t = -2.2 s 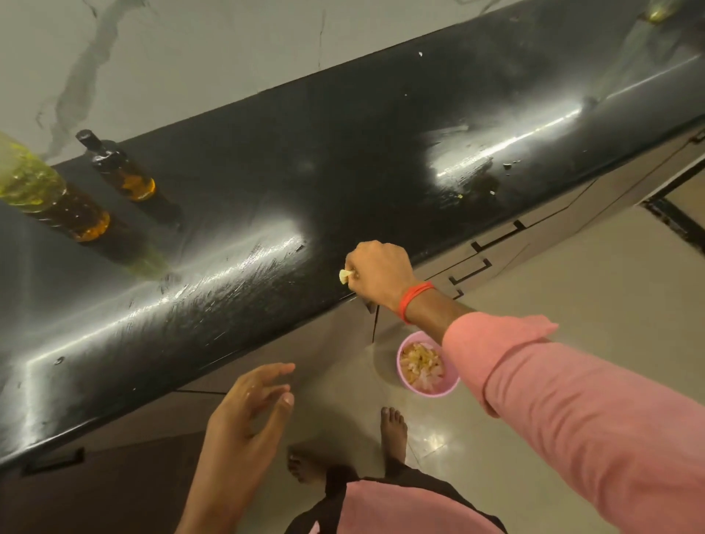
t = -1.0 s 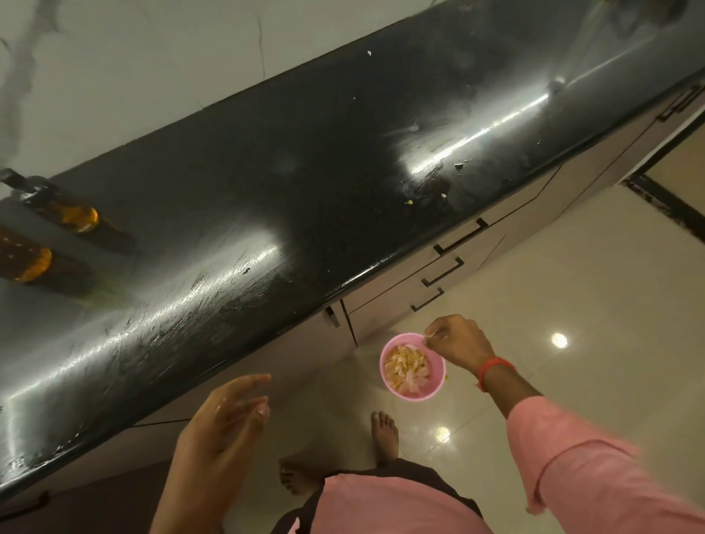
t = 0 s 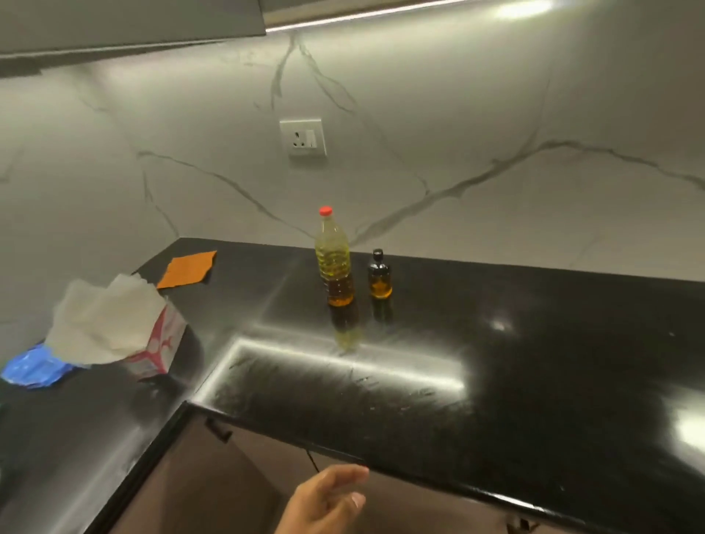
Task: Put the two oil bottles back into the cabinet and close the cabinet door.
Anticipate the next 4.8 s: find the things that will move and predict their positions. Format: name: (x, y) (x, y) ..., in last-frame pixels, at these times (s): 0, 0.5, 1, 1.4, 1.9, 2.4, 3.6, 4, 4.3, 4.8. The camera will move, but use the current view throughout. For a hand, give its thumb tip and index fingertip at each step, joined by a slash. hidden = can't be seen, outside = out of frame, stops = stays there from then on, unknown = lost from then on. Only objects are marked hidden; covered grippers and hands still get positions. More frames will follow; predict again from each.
large oil bottle with red cap: (334, 259) (334, 259) (342, 264) (351, 270) (427, 278) (445, 259) (472, 252) (517, 195) (535, 64) outside
small dark oil bottle with black cap: (379, 276) (379, 276) (379, 276) (379, 276) (379, 276) (379, 276) (377, 283) (365, 205) (367, 93) outside

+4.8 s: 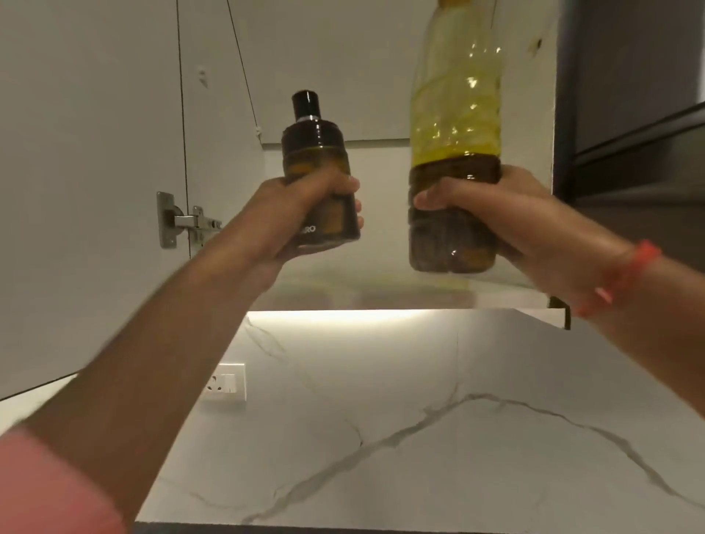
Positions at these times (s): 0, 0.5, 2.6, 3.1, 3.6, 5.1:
large oil bottle with red cap: (455, 143) (429, 188) (426, 180) (426, 180) (426, 180) hidden
small dark oil bottle with black cap: (319, 176) (328, 236) (323, 238) (323, 238) hidden hidden
brown cabinet door with instruction sheet: (88, 176) (88, 176) (88, 176) (30, 160) hidden (354, 104)
left hand: (357, 193)/(346, 184) (361, 251)/(347, 237) unknown
right hand: (420, 202)/(430, 184) (395, 237)/(419, 214) unknown

